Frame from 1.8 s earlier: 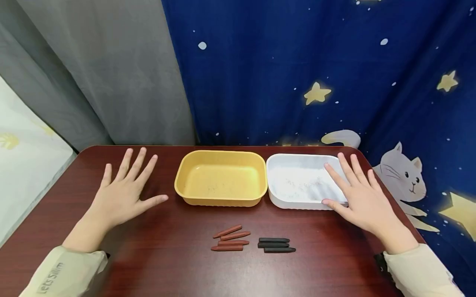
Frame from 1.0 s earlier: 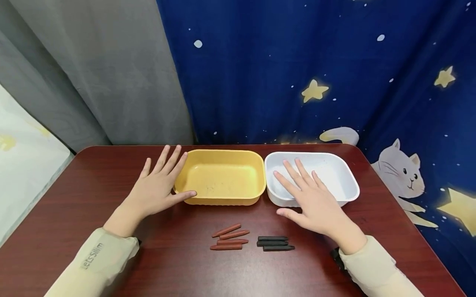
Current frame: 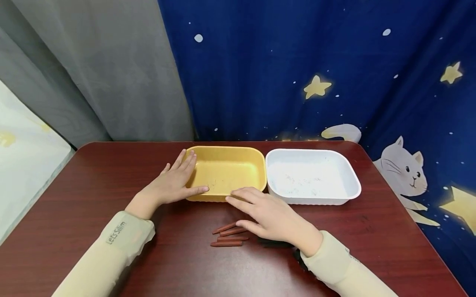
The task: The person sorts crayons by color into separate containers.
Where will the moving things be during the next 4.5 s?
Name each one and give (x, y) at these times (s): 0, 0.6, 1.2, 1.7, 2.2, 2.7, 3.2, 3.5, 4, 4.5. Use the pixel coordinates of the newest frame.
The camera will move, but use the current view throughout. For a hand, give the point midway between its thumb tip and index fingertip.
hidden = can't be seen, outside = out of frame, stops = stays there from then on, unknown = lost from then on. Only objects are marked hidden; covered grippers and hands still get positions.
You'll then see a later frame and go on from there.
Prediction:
reddish-brown crayon: (227, 227) (227, 227) (226, 227) (226, 228) (225, 228) (223, 222) (223, 201) (221, 187) (219, 176) (215, 176)
right hand: (227, 212) (220, 227) (226, 226) (230, 227) (230, 228) (227, 222) (228, 202) (225, 191) (224, 179) (218, 180)

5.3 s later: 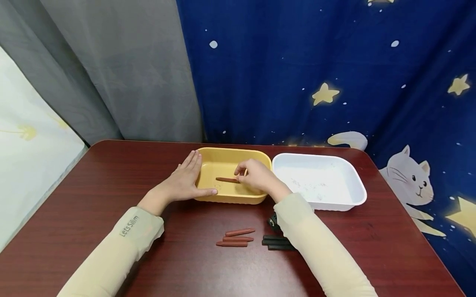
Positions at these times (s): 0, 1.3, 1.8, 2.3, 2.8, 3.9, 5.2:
reddish-brown crayon: (240, 232) (240, 232) (236, 234) (236, 234) (235, 233) (237, 206) (231, 183)
right hand: (232, 178) (229, 228) (231, 234) (233, 235) (232, 234) (232, 207) (226, 186)

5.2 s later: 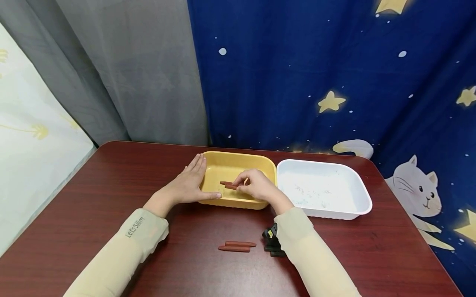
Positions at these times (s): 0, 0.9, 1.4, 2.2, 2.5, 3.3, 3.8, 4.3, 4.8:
reddish-brown crayon: (235, 187) (240, 193) (243, 198) stops
reddish-brown crayon: (240, 243) (240, 243) (240, 243) (240, 243) (240, 243) (237, 243) (236, 243) (236, 241) (237, 229)
right hand: (230, 189) (233, 186) (236, 184) (238, 218) (232, 236) (236, 245) (236, 245) (236, 245) (236, 232)

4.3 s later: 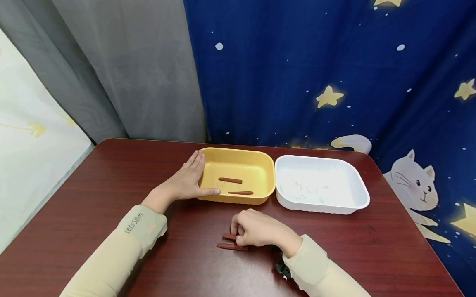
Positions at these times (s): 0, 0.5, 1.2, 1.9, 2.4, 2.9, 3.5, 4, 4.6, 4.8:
reddish-brown crayon: (234, 237) (235, 225) (239, 200) (235, 185) (238, 188) stops
right hand: (234, 240) (234, 228) (239, 203) (233, 188) (234, 187) (233, 190) (226, 239) (230, 252) (234, 251) (234, 246)

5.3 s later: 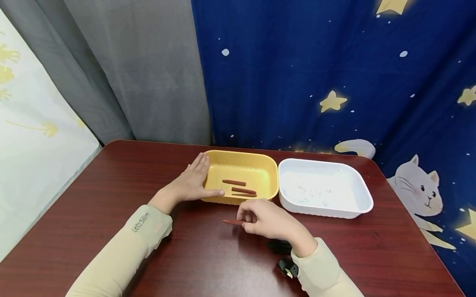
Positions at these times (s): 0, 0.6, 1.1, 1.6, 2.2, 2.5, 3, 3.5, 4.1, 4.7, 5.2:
reddish-brown crayon: (237, 223) (241, 197) (236, 185) (238, 184) (239, 184) stops
right hand: (239, 225) (241, 201) (238, 187) (235, 185) (238, 185) (238, 184) (249, 183) (312, 180) (348, 180) (344, 188) (344, 189)

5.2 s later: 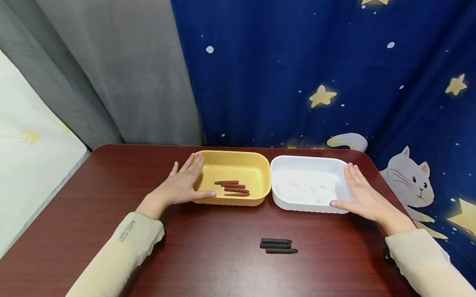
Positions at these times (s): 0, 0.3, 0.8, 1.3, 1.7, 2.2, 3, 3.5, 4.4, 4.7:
black crayon: (276, 240) (276, 240) (276, 240) (276, 240) (276, 240) (278, 240) (282, 237) (291, 221) (306, 191) (306, 189)
left hand: (206, 175) (221, 181) (246, 201) (270, 223) (272, 234) (268, 242) (267, 236) (276, 219) (294, 191) (294, 190)

